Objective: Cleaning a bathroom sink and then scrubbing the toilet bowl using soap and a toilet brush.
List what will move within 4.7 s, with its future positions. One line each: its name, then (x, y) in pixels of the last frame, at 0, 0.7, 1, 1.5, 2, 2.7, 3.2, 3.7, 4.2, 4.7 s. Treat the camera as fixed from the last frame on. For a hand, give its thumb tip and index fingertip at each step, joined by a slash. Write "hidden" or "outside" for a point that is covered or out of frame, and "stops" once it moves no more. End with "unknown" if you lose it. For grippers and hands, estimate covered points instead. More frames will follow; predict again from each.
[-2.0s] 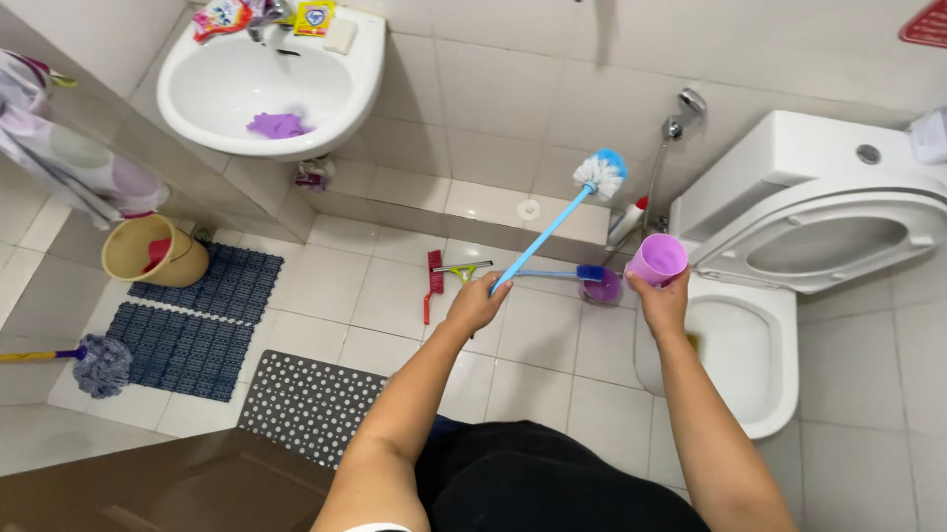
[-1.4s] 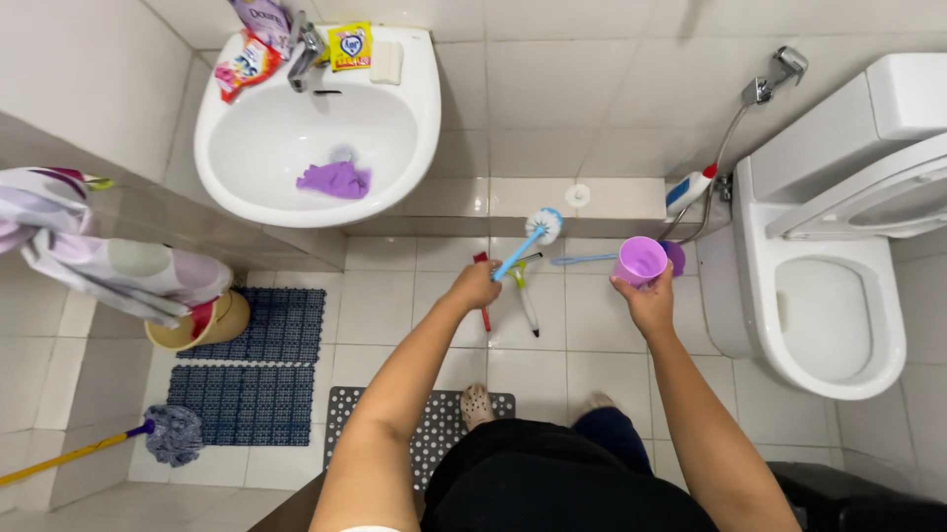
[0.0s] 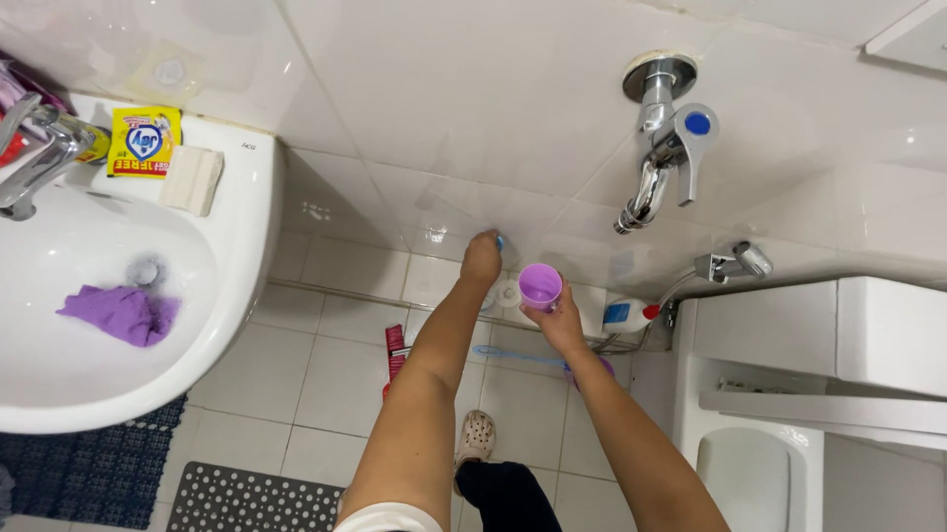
light blue toilet brush with white bristles: (500, 245) (498, 245) (506, 245) (475, 249) (431, 255) stops
purple plastic cup: (540, 287) (532, 281) (533, 286) (452, 269) (268, 276) (215, 228) (273, 238) (302, 236) (227, 228) (233, 213)
chrome sink faucet lever: (27, 118) (27, 118) (27, 118) (27, 118) (27, 118) (27, 118) (134, 106) (153, 103) stops
left hand: (490, 246)/(498, 241) (492, 244)/(490, 228) (499, 244)/(495, 235) (328, 285)/(340, 281) (122, 315)/(134, 302) (114, 262)/(89, 207) (184, 249)/(185, 193) (211, 185)/(248, 201) (148, 214)/(144, 169) (147, 224)/(128, 166)
right hand: (521, 306)/(549, 271) (512, 300)/(542, 264) (512, 305)/(541, 270) (389, 315)/(423, 273) (148, 335)/(184, 287) (153, 234)/(142, 208) (154, 136)/(194, 150) (246, 152)/(247, 165) (264, 196)/(257, 193) (243, 194)/(245, 194)

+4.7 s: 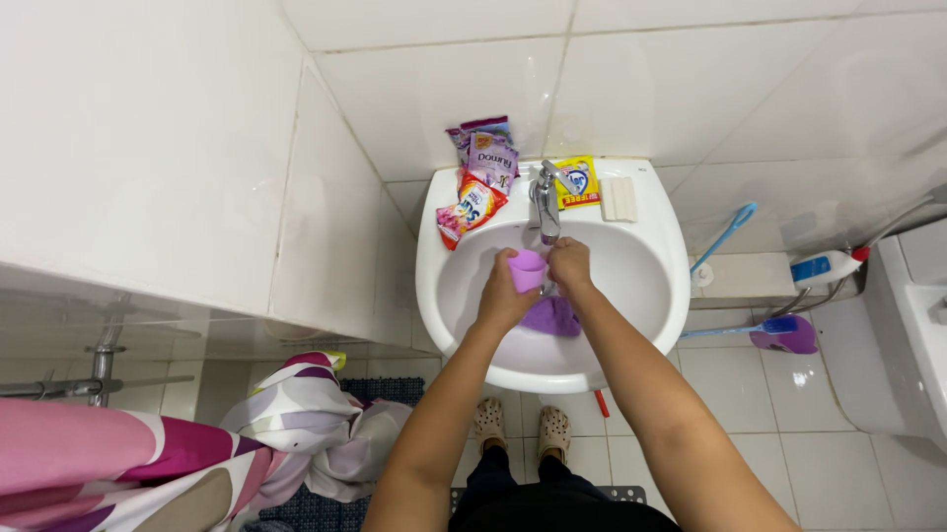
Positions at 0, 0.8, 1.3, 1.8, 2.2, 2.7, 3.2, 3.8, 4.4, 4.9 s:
purple plastic cup: (527, 272) (587, 308) (607, 202) (581, 163) stops
purple cleaning cloth: (550, 316) (550, 316) (550, 316) (550, 316) (550, 316) (550, 316) (550, 316) (558, 332) (557, 342) (553, 339)
white soap bar: (617, 199) (617, 199) (617, 199) (617, 199) (617, 199) (617, 199) (621, 199) (623, 217) (590, 299) (597, 306)
left hand: (536, 288)/(509, 248) (559, 274)/(562, 274) (574, 294)/(569, 292) (575, 291)/(572, 284) (556, 292)/(561, 286) (571, 253)/(574, 253) (559, 273)/(553, 282) (550, 329)/(557, 311) (546, 341)/(565, 323) (544, 342)/(558, 314)
right hand: (543, 253)/(549, 253) (600, 330)/(597, 272) (583, 218)/(605, 170) (627, 218)/(626, 212) (559, 270)/(553, 266) (591, 207)/(597, 181) (631, 197)/(637, 182) (601, 241)/(627, 201) (597, 272)/(583, 275) (587, 270)/(582, 279)

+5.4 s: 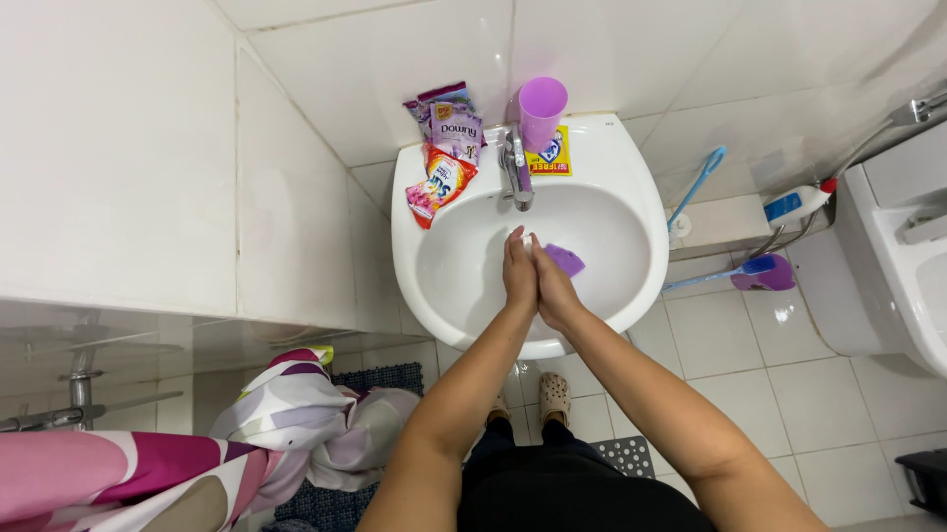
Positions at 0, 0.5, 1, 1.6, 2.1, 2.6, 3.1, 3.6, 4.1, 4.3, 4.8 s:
purple cleaning cloth: (562, 262) (562, 262) (569, 279) (552, 269) (566, 279) (569, 281) (583, 290) (560, 300) (589, 296) (591, 302) (580, 295)
white soap bar: (527, 241) (601, 237) (599, 185) (618, 201) stops
left hand: (530, 239)/(538, 229) (592, 248)/(587, 228) (578, 194)/(575, 169) (544, 275)/(527, 262) (558, 250)/(551, 269) (564, 251)/(549, 261) (574, 254)/(572, 250) (539, 230)/(550, 252) (576, 275)/(575, 263) (586, 284)/(573, 278) (560, 296)/(577, 261)
right hand: (541, 251)/(532, 247) (594, 239)/(569, 240) (565, 259)/(569, 271) (552, 259)/(546, 261) (581, 258)/(567, 262) (588, 251)/(581, 255) (581, 259)/(560, 259) (563, 268)/(551, 277) (580, 287)/(585, 268) (593, 286)/(606, 281) (594, 294)/(590, 281)

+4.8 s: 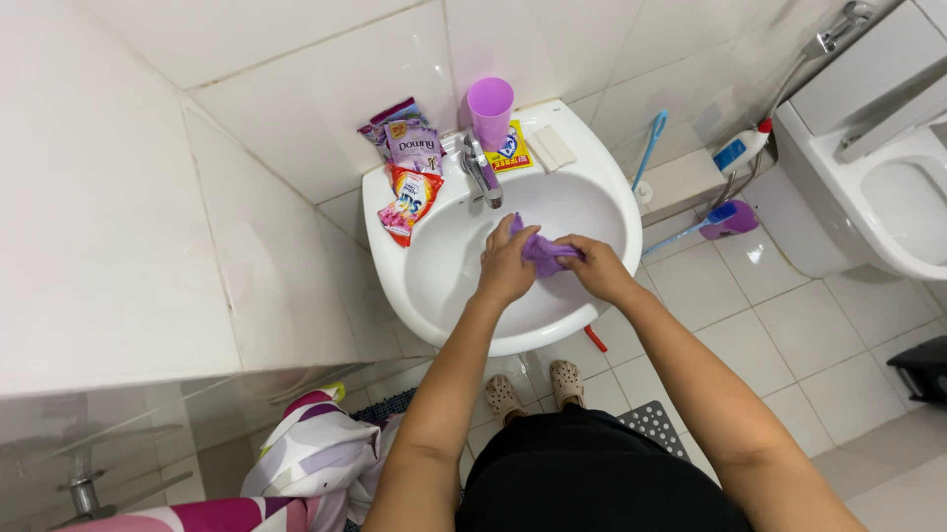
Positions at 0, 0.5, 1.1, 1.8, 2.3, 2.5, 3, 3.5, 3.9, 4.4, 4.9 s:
purple cleaning cloth: (543, 253) (570, 254) (595, 218) (550, 169) (567, 182) (580, 198) (512, 297) (513, 257) (540, 248) stops
white soap bar: (550, 148) (550, 148) (550, 148) (550, 148) (550, 148) (550, 148) (550, 148) (550, 148) (550, 148) (579, 71) (581, 72)
left hand: (531, 270)/(537, 233) (584, 269)/(573, 256) (662, 252)/(657, 233) (612, 168)/(592, 142) (619, 191)/(633, 173) (614, 228)/(630, 213) (524, 317)/(535, 305) (499, 269)/(507, 257) (538, 238)/(537, 228) (544, 201)/(540, 199) (543, 198)/(539, 195)
right hand: (560, 259)/(554, 248) (622, 238)/(620, 231) (679, 228)/(664, 216) (597, 139)/(582, 137) (629, 170)/(619, 161) (633, 204)/(625, 190) (557, 310)/(546, 307) (541, 257)/(539, 253) (581, 201)/(575, 188) (560, 107)/(576, 67) (550, 130)/(564, 99)

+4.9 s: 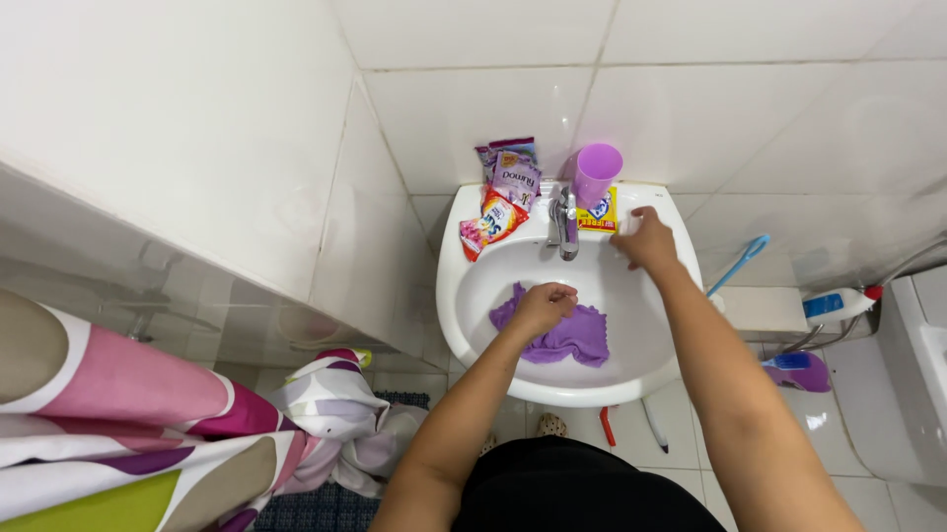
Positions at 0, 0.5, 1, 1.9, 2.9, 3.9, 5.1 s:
purple plastic cup: (595, 173) (595, 173) (595, 173) (595, 173) (595, 173) (595, 173) (557, 282)
purple cleaning cloth: (562, 332) (548, 319) (617, 335) (697, 276) (668, 246) (649, 208) (693, 246)
white soap bar: (630, 226) (615, 308) (677, 329) hidden (681, 224) (686, 224) (631, 316)
left hand: (576, 300)/(575, 295) (567, 342)/(571, 304) (637, 319)/(627, 331) (719, 289)/(716, 260) (672, 213)/(672, 226) (652, 213)/(648, 209) (562, 306)/(555, 299)
right hand: (609, 241)/(636, 217) (600, 310)/(617, 292) (675, 321)/(691, 304) (709, 281)/(689, 275) (677, 233)/(671, 234) (712, 223)/(701, 224) (643, 298)/(623, 294)

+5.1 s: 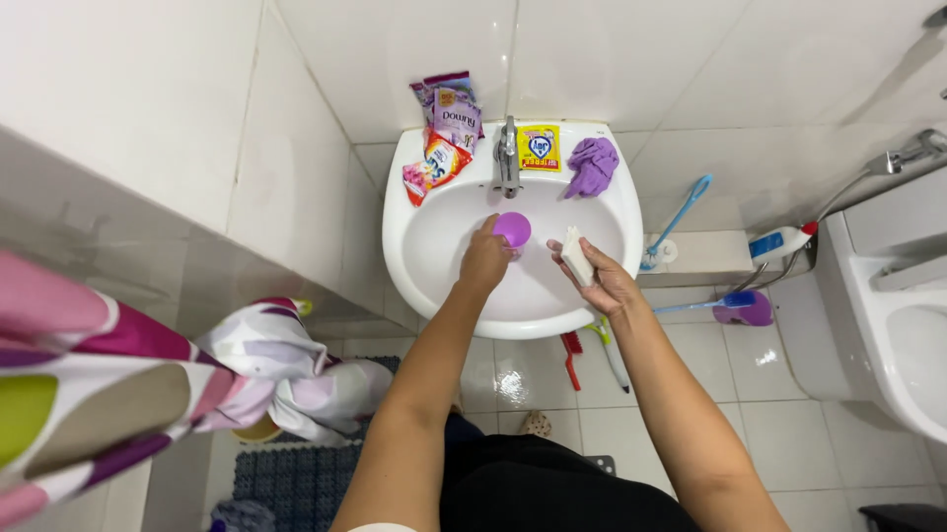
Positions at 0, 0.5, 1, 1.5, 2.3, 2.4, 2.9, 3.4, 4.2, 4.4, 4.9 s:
purple plastic cup: (511, 232) (540, 263) (540, 263) (540, 263) (540, 263) (540, 263) (542, 253) (588, 277) (549, 245) (556, 244) (569, 258)
white soap bar: (577, 257) (559, 252) (552, 245) (544, 241) (532, 230) (520, 222) (524, 220) (566, 242) (539, 214) (545, 210) (554, 217)
chrome sink faucet lever: (507, 137) (526, 148) (571, 148) stops
left hand: (515, 253)/(508, 247) (538, 182)/(540, 162) (554, 176)/(548, 179) (529, 228)/(526, 219) (519, 212)/(523, 213) (525, 219)/(521, 210) (530, 227)/(518, 206) (567, 220)/(571, 226) (545, 212)/(534, 212) (545, 210)/(535, 213) (558, 214)/(556, 214)
right hand: (587, 238)/(571, 237) (566, 242)/(567, 226) (553, 232)/(544, 227) (539, 233)/(536, 230) (541, 224)/(543, 233) (541, 230)/(541, 234) (548, 262)/(546, 258) (595, 276)/(590, 271) (554, 244)/(556, 239) (556, 253)/(560, 247) (576, 242)/(573, 237)

